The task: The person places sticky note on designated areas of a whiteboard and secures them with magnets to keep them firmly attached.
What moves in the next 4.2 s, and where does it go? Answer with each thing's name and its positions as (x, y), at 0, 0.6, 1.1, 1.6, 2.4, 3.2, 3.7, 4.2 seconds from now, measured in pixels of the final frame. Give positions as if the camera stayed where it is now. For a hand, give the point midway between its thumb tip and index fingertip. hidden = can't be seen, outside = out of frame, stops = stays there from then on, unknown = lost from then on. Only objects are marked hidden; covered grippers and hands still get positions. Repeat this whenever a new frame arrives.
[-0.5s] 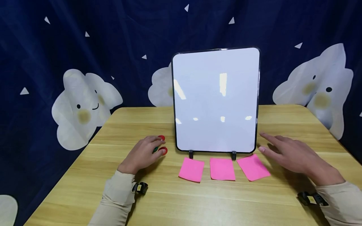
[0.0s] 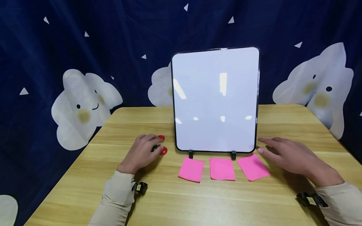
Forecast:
left hand: (161, 145) (162, 146) (162, 147) (162, 149) (163, 152) stops
right hand: (259, 146) (259, 150) (257, 153) (254, 155) (255, 160) (255, 162) (258, 163) (259, 161)

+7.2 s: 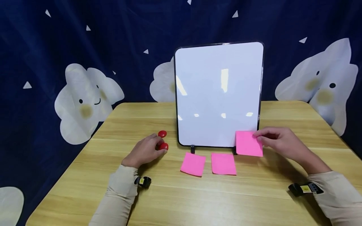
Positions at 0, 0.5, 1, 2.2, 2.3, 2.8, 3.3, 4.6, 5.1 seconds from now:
pink sticky note: (249, 143) (247, 137) (247, 135) (251, 122) (250, 121) (250, 119) (250, 117) (249, 111) (248, 106)
red round magnet: (164, 146) (164, 147) (163, 147) (164, 147) (164, 147) (164, 147) (164, 145) (170, 136) (175, 134)
left hand: (163, 149) (163, 149) (163, 149) (163, 150) (163, 150) (163, 150) (163, 149) (170, 140) (174, 139)
right hand: (256, 137) (255, 132) (255, 129) (258, 114) (257, 114) (258, 112) (258, 110) (257, 104) (257, 99)

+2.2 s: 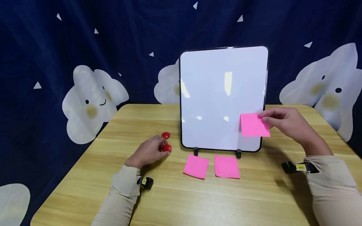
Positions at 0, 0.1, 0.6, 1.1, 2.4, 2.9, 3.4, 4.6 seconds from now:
pink sticky note: (255, 125) (254, 124) (254, 122) (254, 120) (253, 114) (252, 109) (254, 107) (254, 103)
red round magnet: (167, 148) (167, 148) (167, 148) (167, 147) (174, 138) (178, 136) (183, 133) (206, 129)
left hand: (167, 152) (166, 151) (167, 152) (167, 150) (174, 141) (178, 140) (183, 138) (206, 134)
right hand: (262, 118) (261, 117) (262, 115) (262, 113) (261, 107) (261, 102) (262, 101) (264, 100)

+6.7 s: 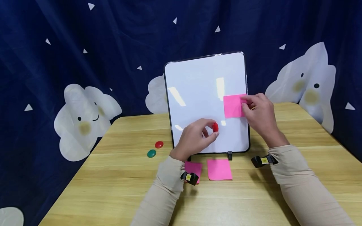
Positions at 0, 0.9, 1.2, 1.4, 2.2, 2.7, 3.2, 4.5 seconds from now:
red round magnet: (215, 127) (219, 121) (220, 115) (222, 111) (222, 98) (227, 97) (229, 97) (234, 91)
left hand: (216, 131) (220, 122) (221, 117) (223, 112) (223, 98) (228, 97) (229, 97) (235, 90)

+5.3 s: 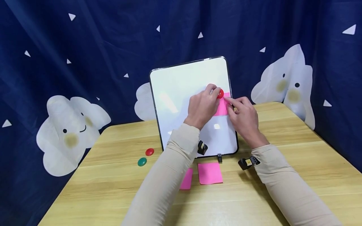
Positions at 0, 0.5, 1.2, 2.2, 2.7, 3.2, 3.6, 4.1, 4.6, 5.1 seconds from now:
left hand: (219, 93) (218, 94) (213, 98) (197, 122) (189, 135) (186, 144) (181, 148) (175, 152) (159, 145) (145, 145)
right hand: (227, 101) (227, 101) (227, 101) (226, 104) (223, 111) (215, 123) (205, 138) (199, 156) (198, 165) (199, 169)

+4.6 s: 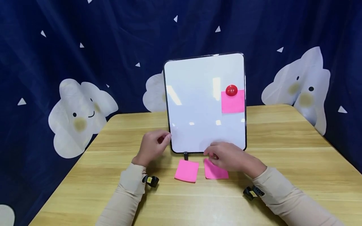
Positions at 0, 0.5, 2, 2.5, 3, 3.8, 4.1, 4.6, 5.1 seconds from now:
pink sticky note: (216, 169) (216, 168) (216, 174) (215, 175) (215, 177) (209, 174) (210, 173) (210, 171) (208, 167)
left hand: (169, 137) (154, 136) (150, 144) (150, 145) (151, 148) (151, 149) (150, 149) (150, 152) (149, 152)
right hand: (207, 160) (208, 164) (207, 168) (210, 170) (212, 166) (210, 164) (211, 163) stops

